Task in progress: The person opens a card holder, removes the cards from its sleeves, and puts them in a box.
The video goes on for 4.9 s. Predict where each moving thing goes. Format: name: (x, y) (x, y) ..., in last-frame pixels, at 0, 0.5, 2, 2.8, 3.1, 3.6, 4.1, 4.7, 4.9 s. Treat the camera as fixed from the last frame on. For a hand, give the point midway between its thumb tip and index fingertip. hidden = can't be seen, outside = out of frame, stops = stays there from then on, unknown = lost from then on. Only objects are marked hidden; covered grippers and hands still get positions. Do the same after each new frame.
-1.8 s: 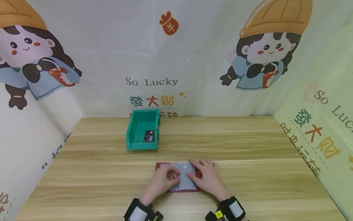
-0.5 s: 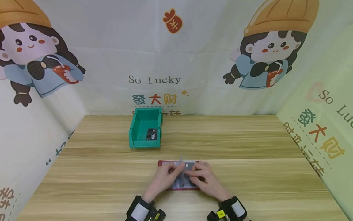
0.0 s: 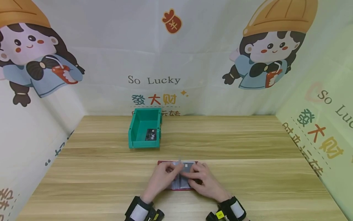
black chip card: (188, 174) (188, 174) (186, 172) (186, 172) (185, 173) (184, 172) (184, 172) (182, 172) (180, 172)
left hand: (177, 164) (166, 164) (174, 164) stops
right hand: (180, 172) (182, 164) stops

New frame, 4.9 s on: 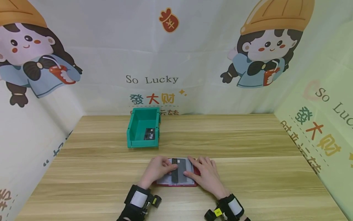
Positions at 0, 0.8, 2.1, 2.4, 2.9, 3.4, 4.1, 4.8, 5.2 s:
black chip card: (179, 171) (176, 171) (157, 155) (151, 147) (147, 139) (147, 131) (149, 131) (150, 133) (150, 134)
left hand: (171, 164) (168, 163) (149, 149) (144, 142) (140, 135) (139, 127) (144, 128) (147, 132) (148, 134)

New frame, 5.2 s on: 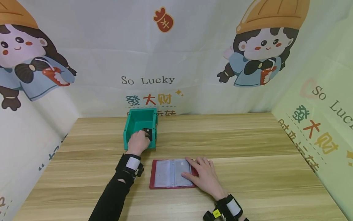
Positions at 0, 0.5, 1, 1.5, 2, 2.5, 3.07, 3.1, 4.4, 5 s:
left hand: (145, 135) (145, 137) (143, 135) (152, 139) (171, 167) stops

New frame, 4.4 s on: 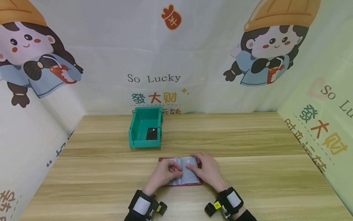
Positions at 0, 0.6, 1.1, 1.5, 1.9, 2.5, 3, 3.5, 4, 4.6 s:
left hand: (178, 168) (178, 167) (170, 158) (169, 157) (171, 157) (169, 155) (164, 159) (162, 157) (173, 163) (175, 161)
right hand: (184, 157) (187, 159) (187, 161) (186, 163) (180, 167) (176, 169) (186, 159) stops

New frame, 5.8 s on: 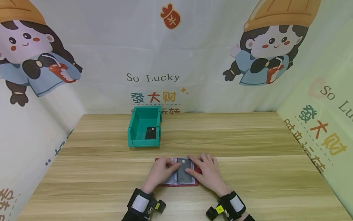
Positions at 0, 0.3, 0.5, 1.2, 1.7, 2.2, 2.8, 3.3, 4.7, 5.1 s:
black chip card: (185, 171) (184, 171) (184, 171) (182, 170) (180, 170) (177, 170) (170, 169) (163, 161) (148, 128) (150, 129)
left hand: (175, 163) (174, 163) (174, 163) (173, 164) (171, 163) (170, 162) (164, 162) (157, 154) (140, 122) (144, 124)

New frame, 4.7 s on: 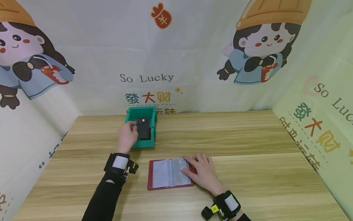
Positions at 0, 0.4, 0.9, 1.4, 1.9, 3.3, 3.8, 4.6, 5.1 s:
left hand: (134, 123) (139, 125) (142, 129) (143, 130) (143, 134) (168, 165) stops

